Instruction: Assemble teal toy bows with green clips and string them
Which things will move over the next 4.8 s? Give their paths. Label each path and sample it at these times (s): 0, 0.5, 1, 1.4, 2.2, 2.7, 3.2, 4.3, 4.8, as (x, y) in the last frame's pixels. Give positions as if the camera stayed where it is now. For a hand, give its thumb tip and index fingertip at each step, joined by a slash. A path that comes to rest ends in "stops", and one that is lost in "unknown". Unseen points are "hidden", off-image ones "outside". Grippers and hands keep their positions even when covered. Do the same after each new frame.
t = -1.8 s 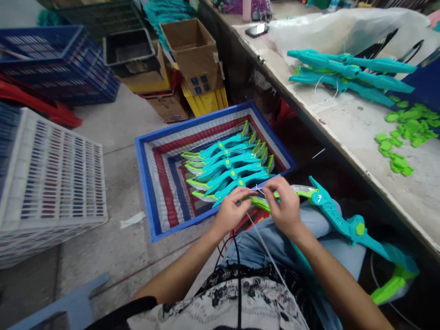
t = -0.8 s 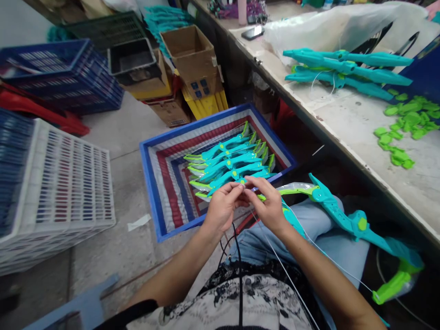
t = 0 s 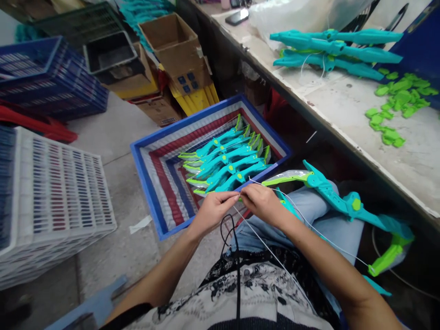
teal and green toy bow: (355, 204) (351, 205) (351, 205) (351, 205) (351, 205) (351, 205) (351, 205) (350, 218) (347, 220)
teal and green toy bow: (292, 211) (292, 211) (327, 257) (344, 289) (333, 280) (332, 276) (312, 252) stops
left hand: (241, 197)/(244, 198) (264, 213)/(265, 207) (293, 243)/(300, 234) outside outside outside (375, 325)/(363, 310) (431, 272)/(405, 260) (419, 280)/(397, 263)
right hand: (241, 192)/(240, 197) (338, 226)/(332, 223) outside/(374, 322) outside outside outside outside (402, 286)/(401, 282) (410, 316)/(410, 305)

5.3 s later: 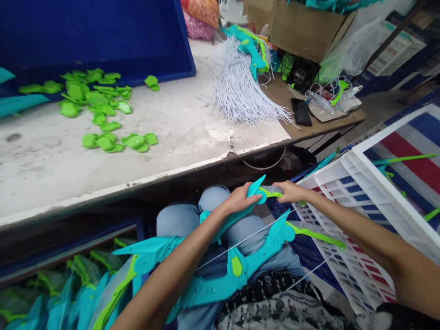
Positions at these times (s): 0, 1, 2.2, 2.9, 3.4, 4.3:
teal and green toy bow: (212, 221) (202, 226) (197, 229) (215, 275) outside outside
teal and green toy bow: (236, 267) (236, 267) (226, 225) (227, 140) (216, 254) outside
left hand: (261, 195)/(257, 188) (220, 213)/(213, 203) (210, 230)/(203, 221) (220, 281)/(229, 266) outside/(204, 324) outside
right hand: (280, 199)/(272, 193) (268, 202)/(267, 194) (251, 236)/(237, 219) (246, 183)/(257, 147) (234, 241)/(211, 233) (214, 289)/(168, 319)

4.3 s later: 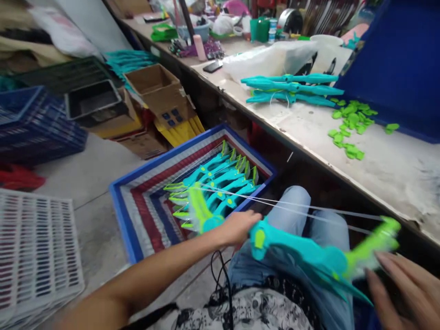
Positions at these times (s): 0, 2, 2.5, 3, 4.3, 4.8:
teal and green toy bow: (258, 247) (204, 175) stops
teal and green toy bow: (260, 238) (202, 171) stops
left hand: (249, 231)/(259, 223) (197, 172)/(197, 167) (199, 172)/(195, 166) (243, 176)/(241, 172) (371, 294)/(362, 292) (373, 294)/(367, 291)

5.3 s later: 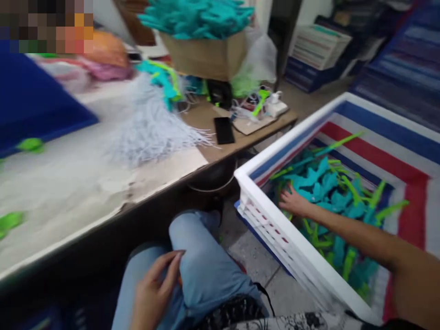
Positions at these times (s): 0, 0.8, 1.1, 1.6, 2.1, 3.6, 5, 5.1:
teal and green toy bow: hidden (337, 172) (383, 168) hidden outside outside stops
teal and green toy bow: hidden hidden (354, 194) (221, 182) (130, 308) outside outside outside
teal and green toy bow: hidden hidden hidden hidden hidden (72, 329) (53, 322) (50, 322)
left hand: (180, 259)/(183, 256) (331, 184)/(320, 180) (369, 177)/(351, 168) unknown
right hand: (290, 197)/(287, 195) (341, 198)/(334, 185) (333, 212)/(329, 204) unknown

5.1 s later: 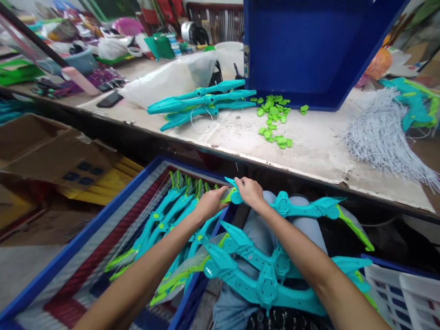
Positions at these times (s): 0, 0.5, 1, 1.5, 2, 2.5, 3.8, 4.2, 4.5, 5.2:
teal and green toy bow: (283, 205) (281, 205) (282, 205) (293, 216) (295, 215) (292, 216) (294, 208) (294, 212) stops
small green clip: hidden hidden (283, 142) (318, 160) (310, 177) (296, 214) hidden hidden hidden hidden
small green clip: hidden hidden hidden (301, 147) (301, 147) (301, 147) (308, 152) (316, 157) (303, 200) (295, 219)
left hand: (227, 204)/(230, 191) (228, 208)/(229, 198) (247, 195)/(245, 185) (297, 209)/(291, 197) (296, 204)/(298, 207) (302, 204)/(297, 209) (295, 216)/(291, 210) (300, 211)/(293, 209) (301, 208)/(295, 209) (302, 214)/(292, 210)
right hand: (235, 179)/(238, 187) (246, 174)/(245, 173) (287, 142)/(282, 140) (320, 158)/(316, 157) (309, 182)/(307, 176) (295, 220)/(294, 216) (314, 149)/(310, 155) (317, 160)/(312, 158) (304, 204)/(301, 198) (291, 221)/(295, 200)

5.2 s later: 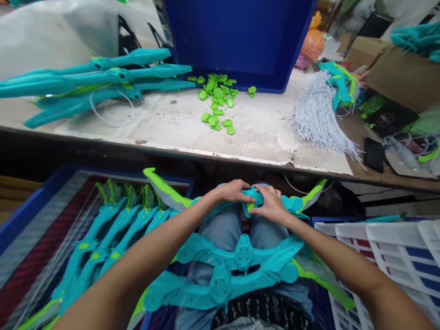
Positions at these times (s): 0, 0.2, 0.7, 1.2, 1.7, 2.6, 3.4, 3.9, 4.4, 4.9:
teal and green toy bow: (252, 199) (248, 198) (250, 201) (241, 194) (239, 198) (236, 201) (238, 201) (241, 203) (238, 197) (235, 196)
small green clip: (250, 207) (247, 208) (249, 210) (241, 191) (239, 196) (238, 199) (239, 199) (241, 201) hidden hidden
white string: hidden hidden hidden hidden (332, 153) (333, 201) (249, 199) (267, 246) (220, 250) (204, 221)
left hand: (255, 201)/(247, 199) (254, 203)/(246, 199) (253, 207)/(248, 200) (233, 201)/(248, 197) (236, 207)/(247, 200) (316, 216)/(318, 218) unknown
right hand: (247, 210)/(250, 188) (245, 213)/(249, 192) (246, 215)/(251, 198) (316, 126)/(316, 128) (328, 146)/(329, 150) (337, 218)/(330, 217) (329, 220)/(343, 208) (262, 209)/(256, 199) (223, 198)/(208, 188) (225, 199)/(212, 189)

